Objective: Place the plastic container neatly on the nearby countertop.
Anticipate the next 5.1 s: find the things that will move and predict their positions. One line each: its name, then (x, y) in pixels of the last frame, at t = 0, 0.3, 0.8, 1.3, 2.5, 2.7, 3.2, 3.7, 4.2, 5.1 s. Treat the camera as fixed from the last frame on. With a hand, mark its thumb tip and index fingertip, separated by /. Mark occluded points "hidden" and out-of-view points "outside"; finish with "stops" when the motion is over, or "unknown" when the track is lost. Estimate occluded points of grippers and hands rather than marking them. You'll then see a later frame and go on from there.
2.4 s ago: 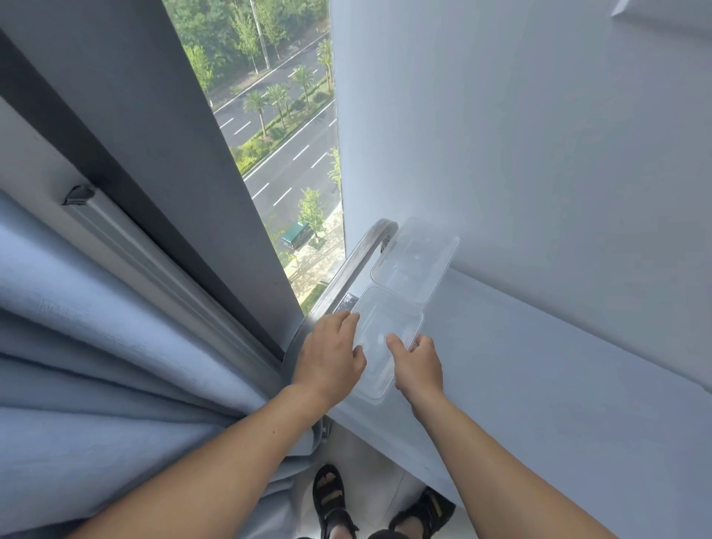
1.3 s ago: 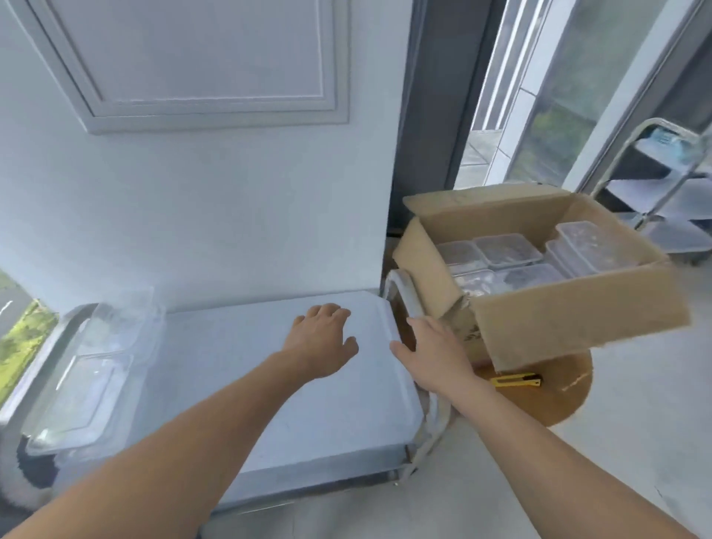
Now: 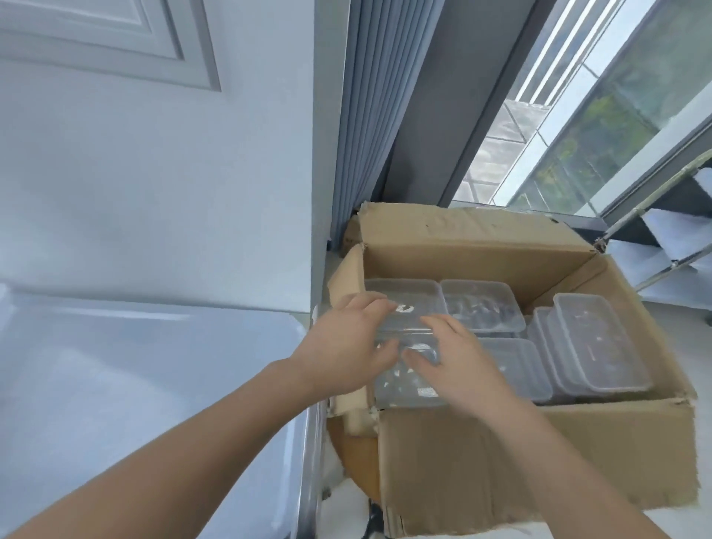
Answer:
clear lidded plastic container: (403, 372) (403, 372) (432, 375) (466, 319) (431, 288) (425, 285) (383, 302) (7, 514) outside outside
clear lidded plastic container: (405, 302) (405, 302) (405, 302) (405, 302) (419, 314) (422, 316) (460, 287) (210, 393) outside outside
left hand: (398, 335)/(397, 295) (438, 334)/(425, 301) (431, 352)/(410, 323) (432, 324)/(404, 286) (408, 284)/(398, 274) (405, 281)/(389, 264) (355, 295)/(350, 292) outside outside outside
right hand: (404, 347)/(418, 313) (433, 348)/(438, 326) (432, 363)/(441, 336) (482, 313)/(485, 319) (419, 317)/(414, 308) (413, 344)/(414, 317) (458, 300)/(469, 266) (223, 401)/(233, 349) outside outside

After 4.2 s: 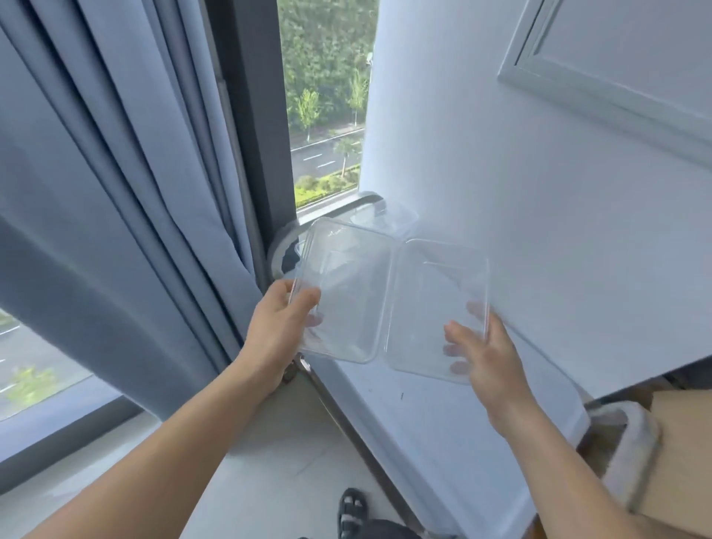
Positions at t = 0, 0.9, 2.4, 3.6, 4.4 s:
clear lidded plastic container: (343, 290) (332, 206) (328, 224) stops
clear lidded plastic container: (437, 310) (400, 196) (380, 191) stops
left hand: (319, 289)/(318, 290) (315, 200)/(312, 213) (317, 217)/(310, 227) (316, 219)/(313, 226) (342, 218)/(343, 204)
right hand: (449, 321)/(463, 299) (403, 205)/(406, 219) (356, 225)/(356, 242) (351, 235)/(359, 245) (366, 237)/(384, 249)

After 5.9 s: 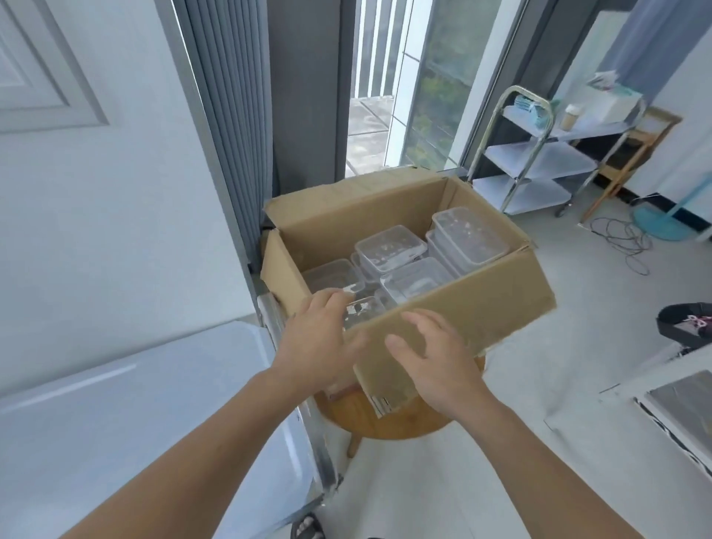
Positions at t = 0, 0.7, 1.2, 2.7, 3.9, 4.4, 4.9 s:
clear lidded plastic container: (390, 248) (390, 248) (390, 249) (383, 234) (358, 240) (307, 249) (100, 499)
clear lidded plastic container: (417, 280) (417, 280) (417, 280) (417, 280) (414, 263) (372, 216) (221, 373)
left hand: (366, 327)/(355, 292) (397, 252)/(376, 240) (389, 246)/(365, 244) (375, 214)/(369, 227) (357, 227)/(353, 238) (316, 246)/(289, 259) outside/(41, 538)
right hand: (390, 332)/(398, 308) (408, 241)/(406, 230) (391, 242)/(379, 229) (380, 208)/(388, 229) (401, 270)/(406, 252) (382, 211)/(376, 211) (243, 349)/(232, 350)

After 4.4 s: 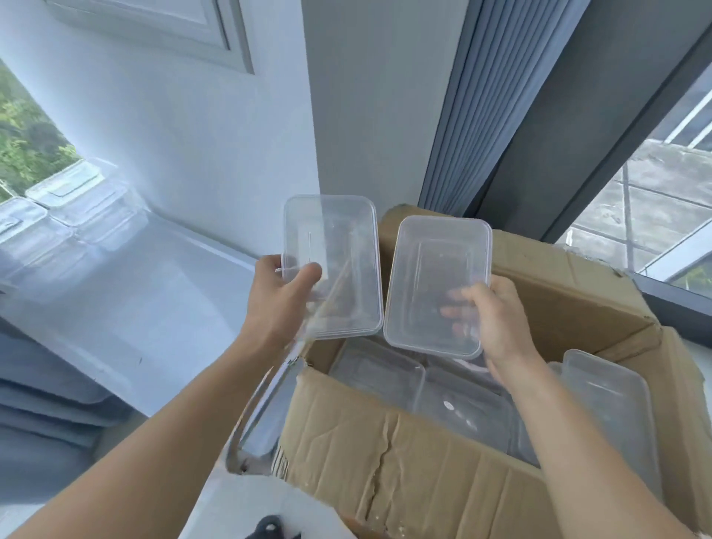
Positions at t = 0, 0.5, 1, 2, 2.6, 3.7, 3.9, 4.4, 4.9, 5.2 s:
clear lidded plastic container: (332, 267) (38, 320) outside (39, 256) (48, 276) (67, 269) (73, 249) (118, 217) stops
clear lidded plastic container: (438, 286) (163, 307) (10, 311) (133, 228) (129, 234) (90, 209) (90, 209) hidden hidden hidden
left hand: (319, 270)/(302, 264) outside/(25, 309) outside (27, 250)/(33, 263) (43, 271)/(42, 277) (50, 257)/(56, 271) (56, 243)/(64, 253) (87, 236)/(95, 235) (88, 240)/(99, 243) (79, 247)/(89, 254)
right hand: (458, 289)/(459, 284) (196, 304)/(189, 298) (21, 303)/(65, 288) (150, 232)/(160, 237) (141, 234)/(166, 247) (99, 249)/(116, 263) (81, 250)/(98, 255) (128, 217)/(142, 226) (131, 221)/(145, 234) (117, 216)/(152, 233)

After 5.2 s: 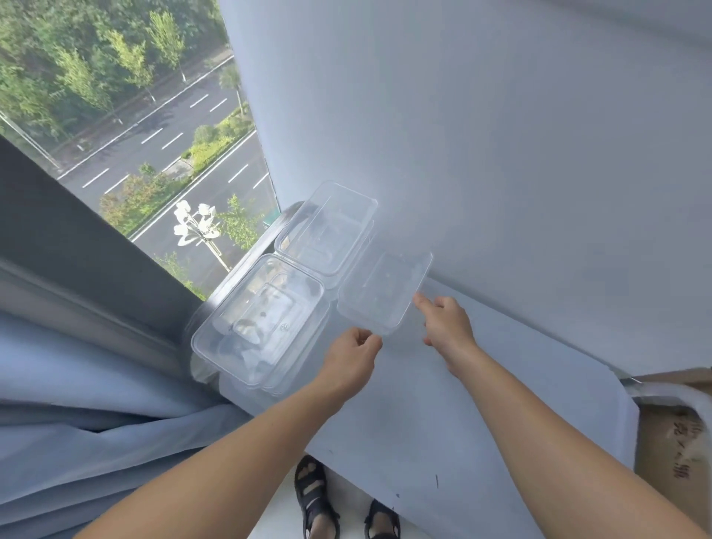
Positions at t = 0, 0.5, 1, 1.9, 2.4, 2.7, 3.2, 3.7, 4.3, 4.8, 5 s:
left hand: (375, 339)/(377, 343) (481, 430)/(464, 394) outside outside outside outside outside outside outside outside outside
right hand: (413, 289)/(426, 300) (565, 445)/(572, 425) outside outside outside outside outside outside outside outside outside

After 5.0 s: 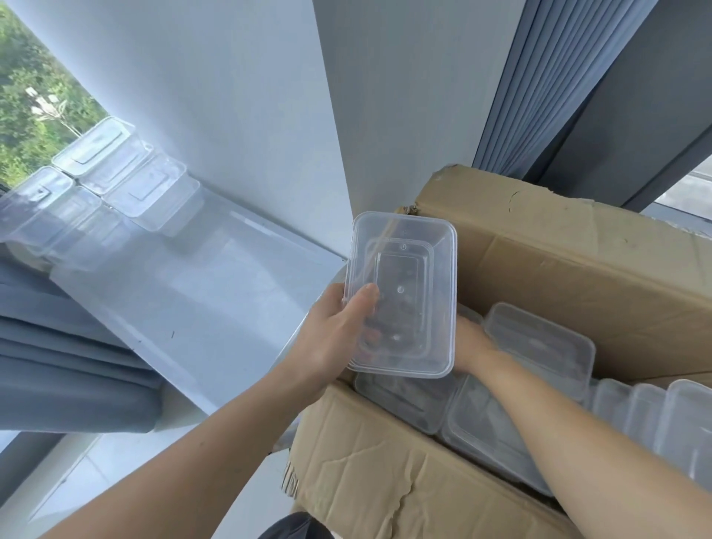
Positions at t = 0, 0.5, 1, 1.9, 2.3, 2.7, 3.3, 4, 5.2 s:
clear lidded plastic container: (400, 295) (324, 277) (22, 351) outside (2, 301) (10, 303) (21, 302) (38, 277) (90, 245)
clear lidded plastic container: (428, 333) (474, 317) (107, 341) (11, 262) (73, 259) (95, 263) (115, 252) (56, 231) hidden
left hand: (377, 286)/(374, 301) (305, 290)/(299, 284) outside/(18, 353) outside outside outside (3, 294)/(15, 297) (16, 270)/(39, 279) (55, 263)/(65, 266)
right hand: (417, 346)/(432, 325) (485, 326)/(495, 279) (106, 358)/(101, 307) outside/(31, 244) (81, 262)/(90, 251) (102, 267)/(109, 278) (116, 263)/(125, 277) (36, 262)/(81, 268) (100, 243)/(99, 257)

